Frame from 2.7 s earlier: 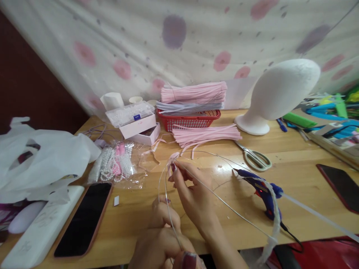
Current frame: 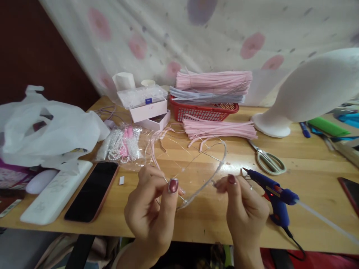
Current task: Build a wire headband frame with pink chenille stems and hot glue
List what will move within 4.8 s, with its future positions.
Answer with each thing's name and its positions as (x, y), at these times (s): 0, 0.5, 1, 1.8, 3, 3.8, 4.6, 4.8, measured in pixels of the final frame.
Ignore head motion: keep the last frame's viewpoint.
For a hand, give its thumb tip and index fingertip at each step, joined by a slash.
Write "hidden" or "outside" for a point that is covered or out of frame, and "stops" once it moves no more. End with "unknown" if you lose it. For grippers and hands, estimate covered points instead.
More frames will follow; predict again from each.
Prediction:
wire dome frame with pink chenille spiral: (188, 170) (193, 167) (194, 164) (192, 173) (202, 181) (203, 182) (198, 168) (196, 166)
left hand: (171, 179)/(178, 199) (188, 178)/(189, 196) (195, 179)/(194, 196) (184, 177)/(190, 177) (210, 181)/(204, 182) (202, 176)/(202, 177) (174, 157)/(174, 165) (179, 162)/(179, 173)
right hand: (231, 179)/(221, 194) (258, 173)/(216, 188) (227, 162)/(217, 179) (234, 167)/(229, 184) (238, 171)/(236, 189) (239, 170)/(235, 188) (234, 169)/(227, 178) (226, 174)/(219, 168)

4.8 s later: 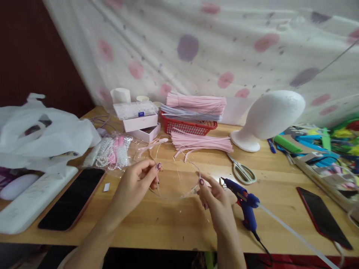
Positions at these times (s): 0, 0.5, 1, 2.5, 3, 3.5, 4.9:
wire dome frame with pink chenille spiral: (177, 172) (193, 179) (180, 188) (181, 193) stops
left hand: (161, 167)/(161, 177) (173, 179)/(178, 183) (162, 182)/(168, 183) (175, 183)/(176, 182) (122, 197)/(121, 199) outside (173, 196)/(180, 187)
right hand: (201, 179)/(198, 176) (222, 196)/(246, 177) (210, 192)/(208, 187) unknown

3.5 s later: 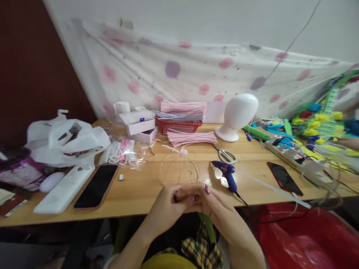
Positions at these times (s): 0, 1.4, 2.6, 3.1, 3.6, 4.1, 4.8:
left hand: (199, 198)/(203, 196) (175, 168)/(179, 163) (163, 161)/(158, 162) (144, 153)/(135, 164) (170, 159)/(168, 163) (168, 167)/(162, 170) (162, 160)/(157, 162)
right hand: (202, 185)/(185, 190) (215, 174)/(208, 180) (187, 194)/(183, 197) (201, 189)/(197, 193) (197, 181)/(194, 175) (194, 181)/(189, 179) (186, 184)/(185, 190)

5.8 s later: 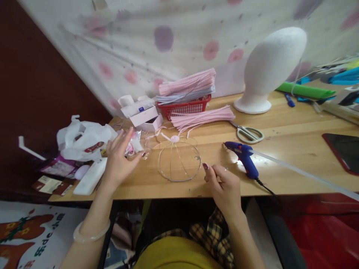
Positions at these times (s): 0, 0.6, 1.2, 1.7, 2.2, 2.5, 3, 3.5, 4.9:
left hand: (140, 149)/(138, 135) (156, 166)/(157, 165) (162, 166)/(160, 146) (165, 164)/(161, 141) (165, 164)/(161, 139) (166, 165)/(164, 139) (166, 165)/(163, 139) (150, 171)/(158, 161) (154, 183)/(160, 171)
right hand: (204, 165)/(207, 182) (190, 167)/(186, 169) (196, 161)/(199, 142) (194, 163)/(197, 145) (197, 165)/(199, 146) (194, 173)/(197, 147) (195, 174)/(196, 149) (205, 179)/(199, 168) (198, 201)/(192, 178)

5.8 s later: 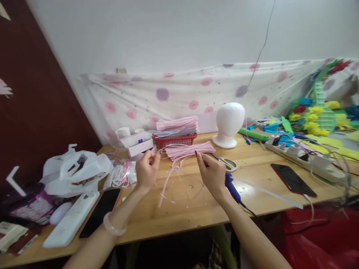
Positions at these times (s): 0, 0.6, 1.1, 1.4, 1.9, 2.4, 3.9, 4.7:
wire dome frame with pink chenille spiral: (179, 172) (177, 174) (182, 178) (180, 179) (184, 155) (182, 164) (181, 194) (173, 187)
left hand: (160, 153)/(155, 164) (156, 150)/(154, 163) (162, 154)/(154, 171) (159, 157)/(154, 167) (168, 153)/(172, 151) (160, 158)/(163, 158) (158, 201)/(159, 190) (150, 189)/(151, 192)
right hand: (198, 153)/(198, 165) (198, 152)/(193, 161) (199, 155)/(195, 162) (199, 157)/(195, 164) (197, 158)/(193, 159) (210, 158)/(204, 159) (203, 192)/(198, 188) (194, 181)/(193, 191)

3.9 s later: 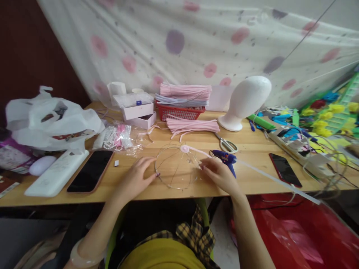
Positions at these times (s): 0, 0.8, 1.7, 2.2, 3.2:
wire dome frame with pink chenille spiral: (177, 166) (172, 160) (182, 160) (181, 167) (190, 173)
left hand: (154, 170)/(156, 160) (148, 158)/(148, 160) (159, 148)/(162, 138) (188, 153)/(196, 157) (185, 186)/(190, 184)
right hand: (202, 168)/(197, 163) (199, 158)/(194, 166) (198, 148)/(193, 144) (203, 159)/(200, 149) (221, 195)/(208, 192)

